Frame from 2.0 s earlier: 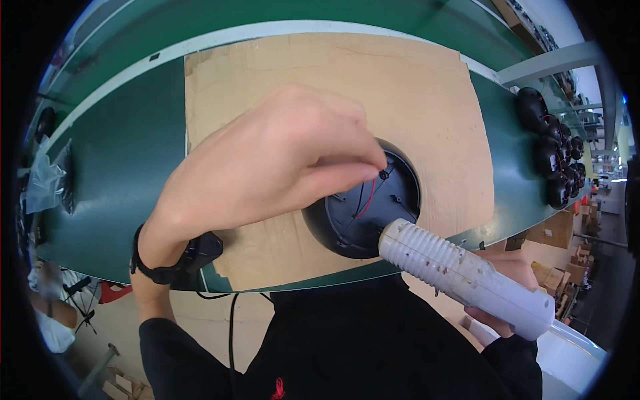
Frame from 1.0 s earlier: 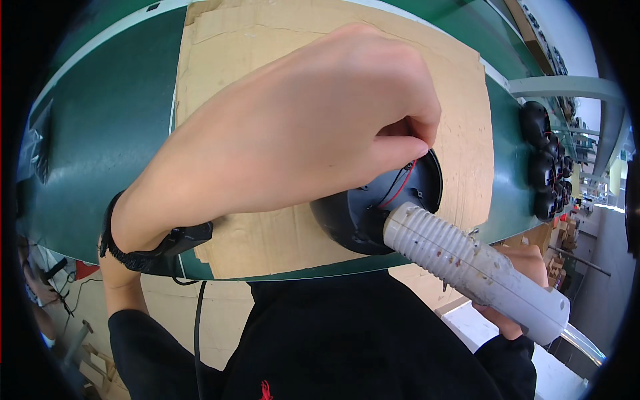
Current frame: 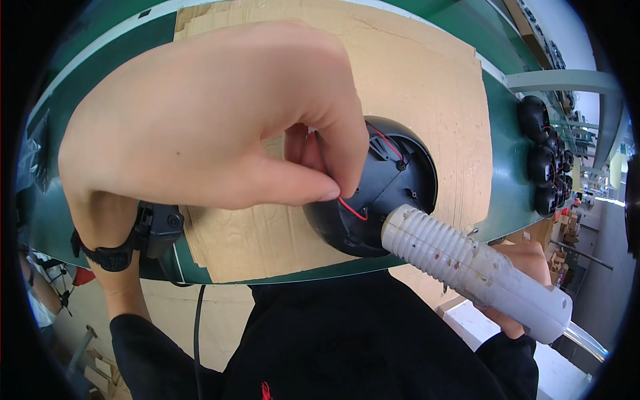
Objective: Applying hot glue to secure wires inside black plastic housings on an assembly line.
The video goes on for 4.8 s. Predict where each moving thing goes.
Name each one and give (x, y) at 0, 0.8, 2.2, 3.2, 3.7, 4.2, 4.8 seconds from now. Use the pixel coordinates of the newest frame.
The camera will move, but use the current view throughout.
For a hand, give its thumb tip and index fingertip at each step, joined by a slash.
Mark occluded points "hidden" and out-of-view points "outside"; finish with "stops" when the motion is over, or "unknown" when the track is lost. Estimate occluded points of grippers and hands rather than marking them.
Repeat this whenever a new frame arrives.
white hot glue gun: (485, 277) (483, 281) (477, 286) (523, 174) (459, 139) stops
black round housing with wires: (370, 187) (370, 187) (380, 183) (369, 189) (374, 2) (523, 173) (532, 157)
left hand: (310, 182)/(328, 173) (349, 155)/(369, 147) (336, 208)/(415, 98) (328, 237)/(296, 91) unknown
right hand: (469, 300)/(478, 279) (478, 327)/(475, 286) (423, 292)/(418, 265) (495, 175)/(490, 167) (393, 151)/(421, 118) (431, 290)/(428, 283) (337, 342)/(328, 343)

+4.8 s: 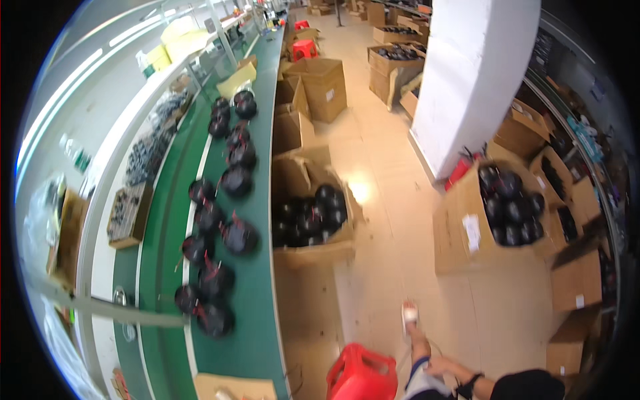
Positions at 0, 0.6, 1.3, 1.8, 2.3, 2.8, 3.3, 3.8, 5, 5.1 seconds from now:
black round housing with wires: (238, 139) (238, 139) (238, 139) (237, 141) (301, 157) hidden hidden hidden hidden hidden
black round housing with wires: (219, 127) (219, 127) (219, 127) (219, 127) (219, 127) (219, 127) (217, 127) (329, 154) hidden hidden
black round housing with wires: (245, 108) (245, 108) (245, 108) (245, 108) (245, 108) (278, 112) hidden hidden hidden hidden
black round housing with wires: (243, 98) (243, 98) (243, 98) (243, 98) (243, 98) (243, 98) (243, 98) (243, 98) (309, 167) hidden
left hand: outside (360, 211)/(357, 205) (311, 193)/(309, 194) (250, 141)/(222, 139) (310, 156)/(291, 160) (297, 114)/(275, 111) (230, 123)/(204, 122) (333, 141)/(313, 161) (317, 161)/(303, 164) (305, 128)/(301, 133)
right hand: (422, 372)/(429, 371) (472, 239)/(474, 246) (385, 122)/(387, 125) (264, 97)/(258, 95) (266, 105)/(262, 101) (268, 103)/(264, 99) (265, 107)/(261, 103) (265, 102)/(260, 99) (267, 106)/(260, 101) (270, 100)/(263, 96)

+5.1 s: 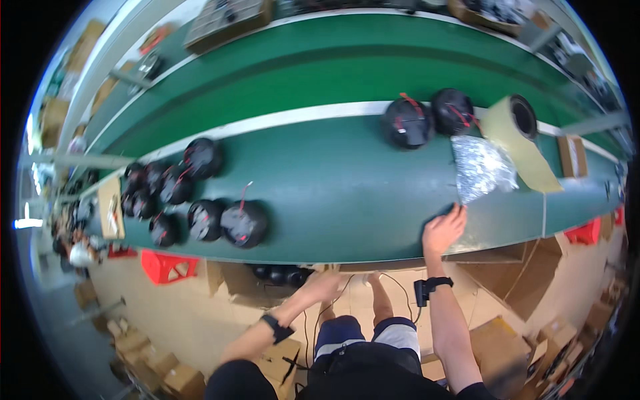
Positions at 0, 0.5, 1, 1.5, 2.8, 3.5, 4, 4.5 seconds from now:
black round housing with wires: (203, 157) (203, 157) (203, 157) (203, 157) (203, 157) (203, 157) (189, 165) (258, 248)
black round housing with wires: (245, 223) (245, 223) (245, 223) (245, 223) (263, 214) (386, 166) stops
black round housing with wires: (408, 122) (408, 140) (348, 286) hidden hidden hidden hidden hidden
black round housing with wires: (452, 111) (452, 111) (452, 111) (457, 97) hidden hidden hidden hidden
left hand: (341, 291)/(343, 279) (417, 163)/(392, 106) (351, 305)/(345, 253) (296, 307)/(287, 290) (265, 242)/(252, 190) (174, 156)/(171, 151) (192, 153)/(188, 136) (255, 275)/(252, 228)
right hand: (444, 217)/(459, 203) (440, 212)/(454, 199) (437, 212)/(453, 198) (440, 102)/(462, 70) (337, 238)/(346, 222) (330, 239)/(336, 222) (332, 241)/(339, 224) (342, 235)/(349, 218)

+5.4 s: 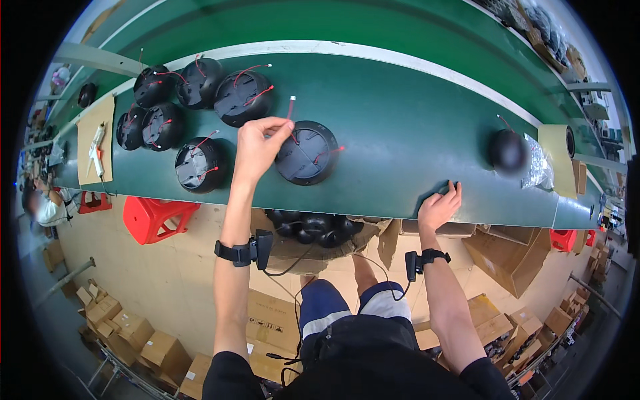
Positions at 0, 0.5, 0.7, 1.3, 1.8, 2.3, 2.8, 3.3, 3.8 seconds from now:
black round housing with wires: (306, 152) (306, 152) (306, 152) (337, 219) (324, 229) hidden hidden hidden hidden
black round housing with wires: (507, 151) (507, 151) (507, 151) (507, 151) (507, 151) (504, 149) (506, 152) (494, 142) (309, 267)
left hand: (291, 125)/(290, 125) (313, 157)/(307, 141) (317, 154)/(314, 145) (342, 242)/(341, 191) (333, 246)/(339, 227) (497, 126)/(496, 116) (514, 147)/(508, 133) (489, 167)/(511, 138) (328, 282)/(316, 247)
right hand: (442, 195)/(451, 182) (441, 196)/(450, 182) (440, 195)/(449, 182) (443, 193)/(453, 180) (433, 193)/(446, 180) (412, 194)/(431, 179) (407, 194)/(426, 179) (402, 193)/(422, 179) (435, 198)/(447, 184)

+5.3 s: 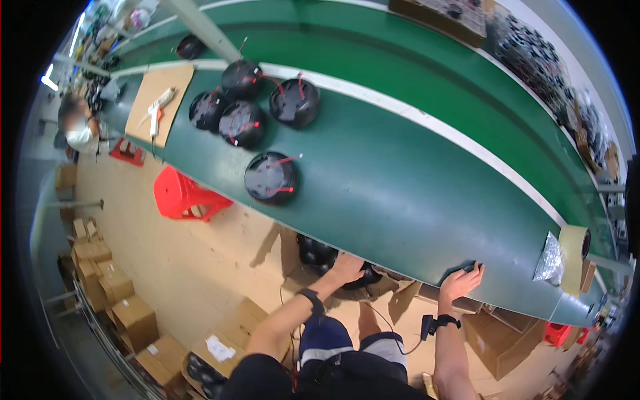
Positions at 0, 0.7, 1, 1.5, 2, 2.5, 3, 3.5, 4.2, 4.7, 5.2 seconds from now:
black round housing with wires: (207, 111) (207, 111) (207, 111) (207, 111) (207, 111) (207, 111) (236, 105) (211, 108) (539, 212) (542, 225) (542, 225)
black round housing with wires: (242, 124) (242, 124) (242, 124) (242, 124) (265, 119) (471, 201) (530, 265) stops
black round housing with wires: (242, 80) (242, 80) (242, 80) (242, 80) (242, 80) (242, 80) (242, 80) (242, 80) (242, 80) (242, 80) (263, 70)
black round housing with wires: (294, 102) (294, 102) (285, 95) (521, 212) (556, 243) stops
black round housing with wires: (271, 177) (439, 220) (477, 234) (531, 267) (539, 286) stops
left hand: (361, 275)/(370, 253) (433, 216)/(434, 178) (288, 98)/(265, 69) (507, 226)/(517, 182) (272, 126)/(238, 98) (458, 211)/(459, 159) (252, 122)/(221, 102) (216, 108)/(184, 96) (521, 214)/(540, 181) (343, 182)/(349, 166) (257, 69)/(240, 48)
right hand: (466, 273)/(478, 263) (478, 275)/(490, 271) (450, 253)/(487, 224) (525, 269)/(549, 272) (471, 280)/(485, 270) (463, 273)/(477, 261) (473, 284)/(486, 271) (465, 270)/(478, 258) (459, 268)/(475, 257) (465, 275)/(479, 263) (460, 259)/(476, 257)

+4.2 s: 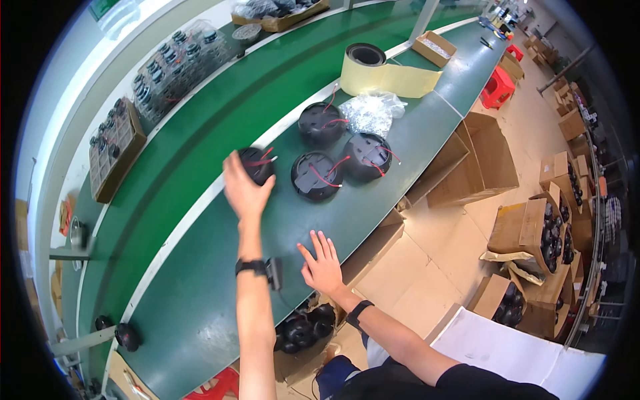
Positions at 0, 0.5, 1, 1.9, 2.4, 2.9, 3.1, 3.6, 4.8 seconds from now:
black round housing with wires: (254, 167) (272, 164) (272, 164) (272, 164) (272, 164) (272, 164) (272, 164) (272, 164) hidden
black round housing with wires: (127, 336) (127, 336) (124, 327) (226, 210) (226, 210) (226, 210) (226, 210) (226, 210) hidden
black round housing with wires: (104, 324) (104, 324) (104, 324) (104, 324) (104, 324) (104, 324) (104, 324) (106, 317) outside
left hand: (269, 177)/(233, 151) (200, 330)/(189, 322) (125, 326)/(110, 325) outside outside outside outside (119, 316)/(105, 294) outside/(116, 394)
right hand: (306, 264)/(300, 244) (320, 256)/(311, 239) (299, 259)/(304, 239) (301, 308)/(296, 301) outside (174, 384)/(171, 378) (162, 360)/(154, 351) (177, 378)/(167, 365) (232, 396)/(231, 393)

